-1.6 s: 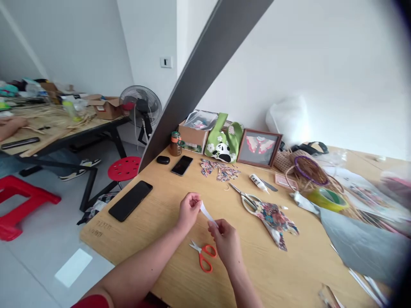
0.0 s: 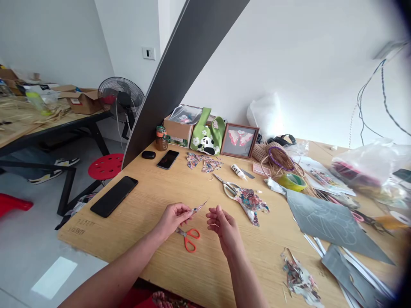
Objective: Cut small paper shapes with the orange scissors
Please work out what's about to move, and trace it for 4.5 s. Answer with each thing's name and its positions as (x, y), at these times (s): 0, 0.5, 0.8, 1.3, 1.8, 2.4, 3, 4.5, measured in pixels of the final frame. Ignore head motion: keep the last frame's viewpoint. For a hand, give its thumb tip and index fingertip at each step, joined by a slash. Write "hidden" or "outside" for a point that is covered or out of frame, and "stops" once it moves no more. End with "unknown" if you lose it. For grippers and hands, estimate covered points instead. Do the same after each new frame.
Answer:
small floral-patterned cutout strip: (196, 210) (193, 208) (188, 193) (192, 187) (194, 177) (197, 169) (200, 160) (201, 163)
left hand: (194, 212)/(191, 215) (191, 213)/(188, 212) (186, 200)/(187, 197) (187, 191)/(191, 190) (192, 191)/(194, 187) (194, 179)/(196, 178) (199, 171)/(200, 170) (197, 165)/(200, 164)
right hand: (217, 205)/(210, 211) (200, 197)/(202, 202) (194, 186)/(194, 189) (197, 180)/(195, 180) (204, 174)/(201, 173) (203, 173)/(202, 171) stops

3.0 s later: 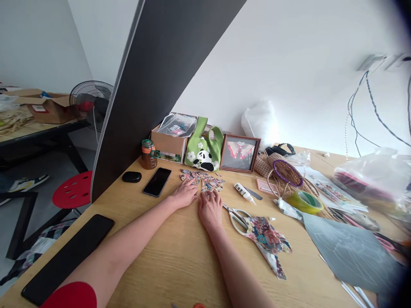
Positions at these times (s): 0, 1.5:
left hand: (197, 196)/(198, 195) (195, 189)/(198, 186)

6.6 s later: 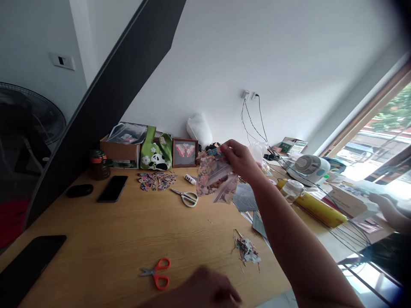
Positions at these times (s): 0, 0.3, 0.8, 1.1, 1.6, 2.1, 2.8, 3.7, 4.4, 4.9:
floral fabric piece with white backing: (216, 175) (204, 199) (191, 235) (168, 251) (164, 242) (159, 236) (162, 263) (158, 263) (160, 263) (168, 268)
left hand: (233, 283)/(230, 285) (186, 215)/(171, 188) (161, 244)/(156, 247) (142, 233)/(130, 251) (131, 239)/(129, 239) (127, 230)/(128, 226) (125, 230)/(125, 224) (125, 229)/(126, 225) (123, 228)/(123, 221) (172, 266)/(179, 258)
right hand: (220, 145)/(223, 153) (197, 178)/(202, 185) (218, 246)/(211, 221) (198, 245)/(195, 239) (198, 235)/(198, 228) (184, 243)/(177, 245) (220, 247)/(218, 252) (197, 251)/(194, 248) (202, 248)/(200, 250) (203, 248)/(201, 251)

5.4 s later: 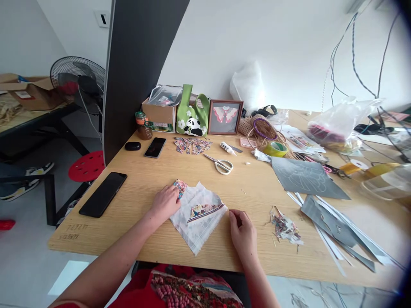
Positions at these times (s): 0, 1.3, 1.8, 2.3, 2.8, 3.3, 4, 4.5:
floral fabric piece with white backing: (196, 215) (198, 217) (196, 217) (187, 220) (191, 227) (193, 224) (187, 206) (178, 201)
left hand: (176, 199)/(178, 202) (186, 207)/(187, 209) (180, 202)/(183, 192) (178, 202)/(183, 196) (187, 215)/(187, 199) (179, 211)/(183, 211) (188, 197)/(193, 207) (181, 199)/(185, 193)
right hand: (231, 213)/(229, 214) (224, 206)/(227, 206) (220, 203)/(219, 205) (194, 245)/(191, 246) (202, 223)/(207, 222) (205, 218)/(209, 224) (192, 209)/(189, 213) (185, 206)/(181, 202)

